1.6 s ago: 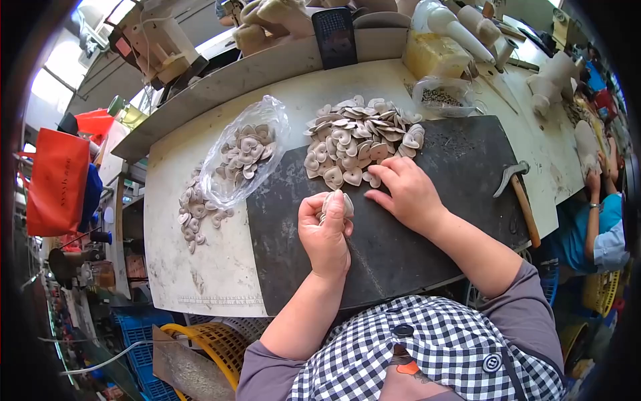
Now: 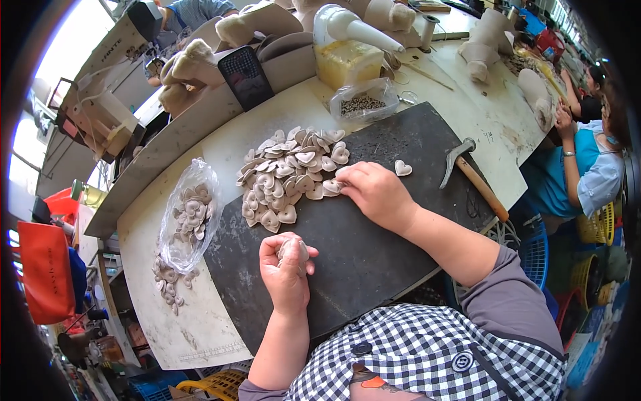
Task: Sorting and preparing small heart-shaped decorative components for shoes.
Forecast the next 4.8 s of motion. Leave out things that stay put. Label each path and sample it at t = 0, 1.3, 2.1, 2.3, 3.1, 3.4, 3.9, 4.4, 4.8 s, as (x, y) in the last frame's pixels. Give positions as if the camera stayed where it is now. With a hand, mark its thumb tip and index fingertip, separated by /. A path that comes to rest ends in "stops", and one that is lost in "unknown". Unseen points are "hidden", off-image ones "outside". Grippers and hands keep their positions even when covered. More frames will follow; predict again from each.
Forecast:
bunch of beige hearts: (292, 252) (303, 253) (308, 260) (303, 258) (296, 257) (302, 256) (287, 254) (301, 247) (292, 252)
beige heart ornament: (332, 187) (335, 202) hidden hidden hidden hidden hidden hidden hidden
left hand: (293, 242)/(288, 241) (329, 247)/(312, 233) (328, 246)/(317, 256) (328, 246)/(317, 247) (309, 244)/(303, 245) (325, 247)/(318, 238) (310, 241)/(299, 242) (324, 245)/(307, 226) (307, 238)/(298, 239)
right hand: (344, 193)/(341, 182) (346, 209)/(340, 196) (352, 163)/(352, 150) (350, 165)/(349, 153) (340, 170)/(337, 159) (346, 176)/(348, 164) (318, 197)/(319, 189) (327, 223)/(329, 214) (321, 192)/(317, 172)

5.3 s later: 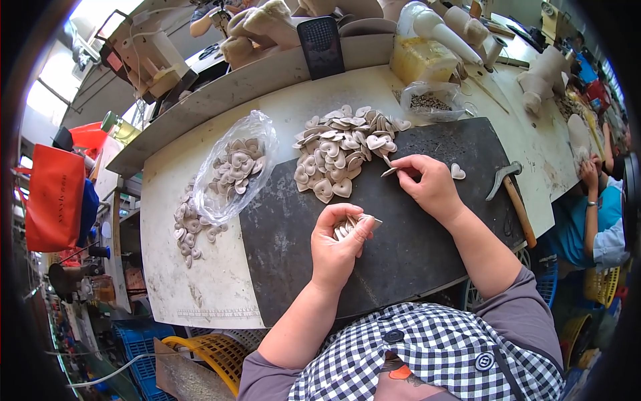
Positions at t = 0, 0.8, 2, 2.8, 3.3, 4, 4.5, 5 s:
bunch of beige hearts: (348, 228) (318, 217) hidden hidden hidden hidden hidden hidden
bunch of beige hearts: hidden hidden hidden (336, 214) (311, 220) (316, 216) (307, 219) (327, 220)
left hand: (370, 222)/(361, 214) (338, 206)/(327, 193) (336, 199)/(324, 178) (348, 207)/(340, 206) (337, 207)/(323, 190) (337, 206)/(327, 191) (324, 211)/(310, 203) (358, 216)/(343, 201)
right hand: (399, 177)/(397, 168) (379, 216)/(368, 206) (367, 196)/(361, 183) (353, 215)/(339, 193) (352, 201)/(356, 186) (369, 183)/(372, 170) (360, 195)/(361, 176) (373, 191)/(369, 181)

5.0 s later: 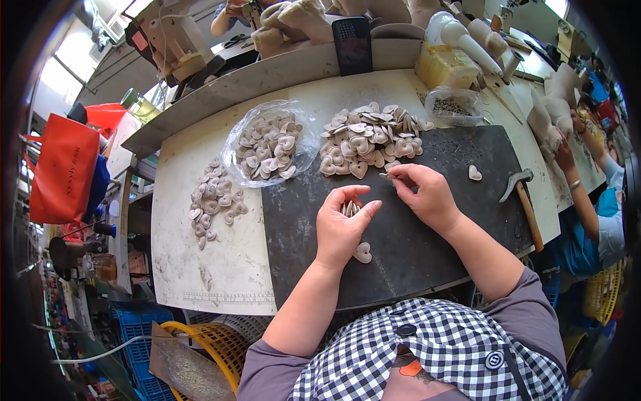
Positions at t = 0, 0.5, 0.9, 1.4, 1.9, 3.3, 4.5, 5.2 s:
bunch of beige hearts: (351, 210) (350, 203) (331, 208) (356, 215) (350, 210) (329, 235) (328, 240) (290, 276)
beige heart ornament: (393, 166) (393, 166) (393, 166) (395, 179) hidden hidden hidden hidden
small stack of beige hearts: hidden hidden hidden hidden (404, 150) (360, 225) (371, 215) (372, 213)
left hand: (381, 207)/(367, 192) (363, 196)/(359, 177) (313, 184)/(331, 183) (375, 201)/(371, 185) (346, 193)/(355, 186) (332, 260)/(317, 257) (336, 261)/(327, 231) (275, 262)/(281, 255)
right hand: (396, 185)/(393, 175) (369, 194)/(362, 184) (373, 259)/(371, 244) (396, 183)/(397, 171) (402, 157)/(400, 147) (368, 234)/(361, 215) (380, 226)/(369, 204) (380, 217)/(372, 199)

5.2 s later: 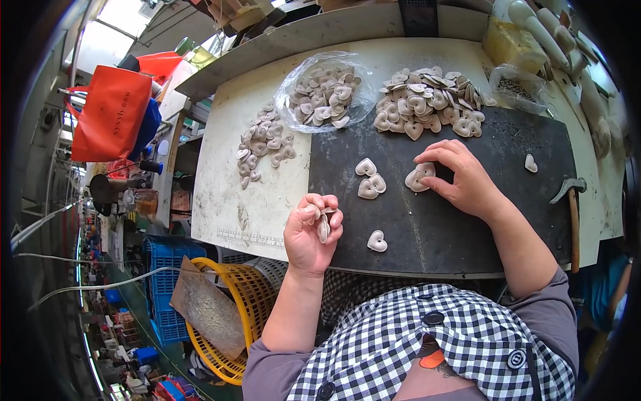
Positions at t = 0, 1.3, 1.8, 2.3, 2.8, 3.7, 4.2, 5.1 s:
bunch of beige hearts: (324, 226) (330, 256) (358, 260) (384, 243) (374, 252) (374, 242) (385, 214) (386, 206)
left hand: (311, 208)/(319, 202) (317, 229)/(338, 227) (355, 232)/(374, 239) (370, 214)/(400, 215) (371, 227)/(385, 222) (377, 222)/(384, 221) (354, 189)/(391, 183) (353, 235)/(347, 189)
right hand: (427, 184)/(421, 164) (383, 241)/(380, 224) (416, 187)/(414, 169) (417, 210)/(415, 186) (384, 174)/(382, 155) (407, 131)/(403, 122) (432, 173)/(431, 160) (428, 187)/(425, 174)

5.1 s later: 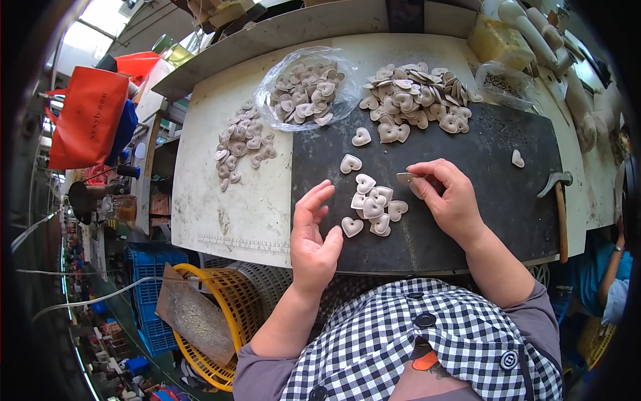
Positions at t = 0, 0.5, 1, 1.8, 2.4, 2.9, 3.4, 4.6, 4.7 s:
bunch of beige hearts: (375, 206) (377, 207) (330, 217) (347, 246) (357, 238) (353, 255) (379, 250) (326, 236) (320, 235)
left hand: (342, 236)/(334, 189) (372, 230)/(365, 196) (338, 218)/(340, 210) (372, 248)/(366, 241) (375, 240)/(370, 231) (364, 240)/(362, 235) (403, 253)/(396, 239) (353, 229)/(344, 224) (333, 220)/(324, 220)
right hand: (417, 184)/(413, 172) (416, 185)/(413, 169) (413, 189)/(411, 172) (400, 218)/(397, 204) (395, 232)/(392, 216) (403, 219)/(397, 207) (408, 245)/(404, 237) (377, 200)/(371, 186) (373, 179)/(371, 165)

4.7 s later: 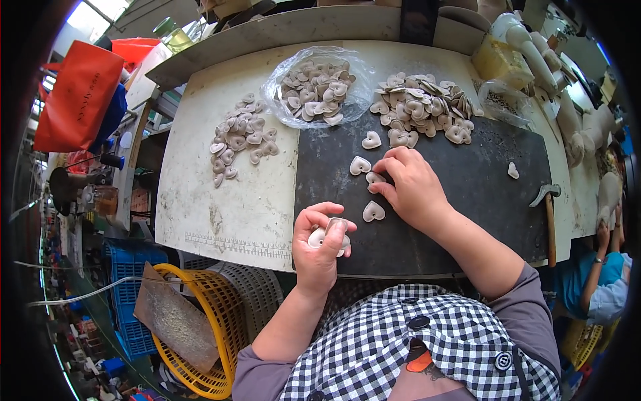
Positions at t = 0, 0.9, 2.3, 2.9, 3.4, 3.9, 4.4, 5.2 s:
bunch of beige hearts: (330, 238) (332, 235) (379, 194) (393, 203) (383, 188) (414, 191) (382, 201) (383, 189)
left hand: (341, 223)/(331, 223) (347, 223)/(339, 222) (392, 202)/(384, 163) (390, 211)/(392, 200) (385, 192)/(384, 183) (416, 179)/(424, 172) (378, 190)/(384, 180) (387, 171)/(383, 160)
right hand: (379, 183)/(379, 169) (361, 161)/(362, 141) (401, 195)/(396, 184) (424, 134)/(421, 118) (449, 152)/(448, 141) (443, 167)/(439, 154) (435, 167)/(433, 151) (402, 165)/(390, 153)

